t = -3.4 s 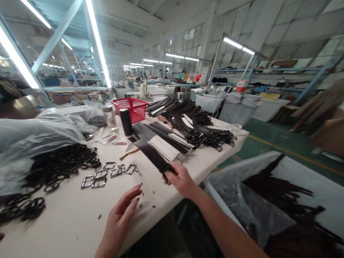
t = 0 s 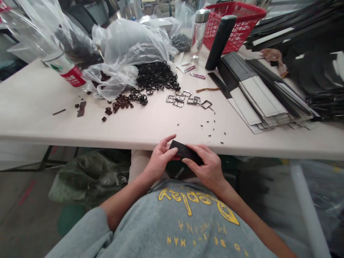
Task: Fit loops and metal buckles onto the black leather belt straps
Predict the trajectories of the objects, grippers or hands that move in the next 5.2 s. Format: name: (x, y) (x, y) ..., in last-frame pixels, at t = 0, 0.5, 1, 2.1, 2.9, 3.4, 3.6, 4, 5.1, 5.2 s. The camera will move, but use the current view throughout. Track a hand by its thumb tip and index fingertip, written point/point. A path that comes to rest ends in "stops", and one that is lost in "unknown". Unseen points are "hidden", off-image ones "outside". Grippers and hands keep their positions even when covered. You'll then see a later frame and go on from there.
black leather belt strap: (186, 152) (184, 151) (215, 136) (224, 130) (206, 144) (210, 146) (209, 145) stops
small black belt loop: hidden hidden hidden (163, 91) (190, 136) hidden hidden hidden hidden hidden
left hand: (177, 148)/(176, 135) (185, 154)/(187, 147) (193, 166)/(192, 168) (163, 93)/(162, 97) (195, 128)/(192, 131) (203, 135)/(204, 131) (206, 139)/(210, 140) (196, 133)/(199, 131) (200, 138)/(194, 142) (197, 135)/(194, 139)
right hand: (185, 157)/(186, 145) (190, 154)/(186, 154) (216, 138)/(214, 138) (225, 131)/(223, 132) (206, 146)/(202, 146) (211, 147)/(207, 147) (212, 147)/(208, 147) (207, 148)/(203, 146) (202, 150)/(204, 143) (204, 148)/(203, 146)

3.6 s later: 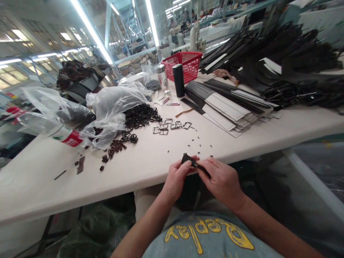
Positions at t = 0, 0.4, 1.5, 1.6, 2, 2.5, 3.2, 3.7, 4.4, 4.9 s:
left hand: (191, 160)/(196, 159) (181, 157)/(185, 153) (185, 161)/(184, 165) (183, 159)/(184, 162) (155, 129)/(157, 130) (154, 129)/(155, 131) (158, 130)/(157, 131) (161, 137)/(160, 136) (162, 138)/(161, 138) (160, 131)/(160, 136)

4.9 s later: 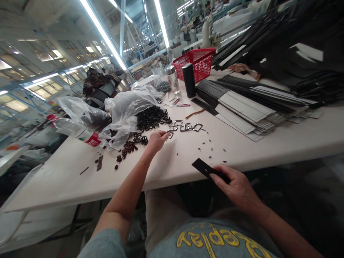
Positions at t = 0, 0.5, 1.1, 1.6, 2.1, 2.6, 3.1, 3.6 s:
black leather belt strap: (210, 172) (209, 159) (210, 165) (206, 166) (204, 168) (204, 167) (202, 169) (200, 166)
rectangular metal buckle: (169, 135) (195, 151) (199, 157) (205, 162) (206, 166) (209, 166) (201, 162) (204, 164)
left hand: (169, 134)/(169, 138) (189, 147)/(189, 149) (192, 155)/(193, 153) (204, 164)/(201, 159) (204, 165)/(200, 162) (205, 167)/(203, 165) (198, 163)/(196, 162) (202, 167)/(201, 165)
right hand: (213, 173)/(210, 173) (211, 161)/(207, 157) (210, 168)/(208, 165) (208, 173)/(203, 169) (206, 176)/(203, 181) (202, 173)/(206, 182) (204, 179)/(203, 183) (205, 178)/(204, 183)

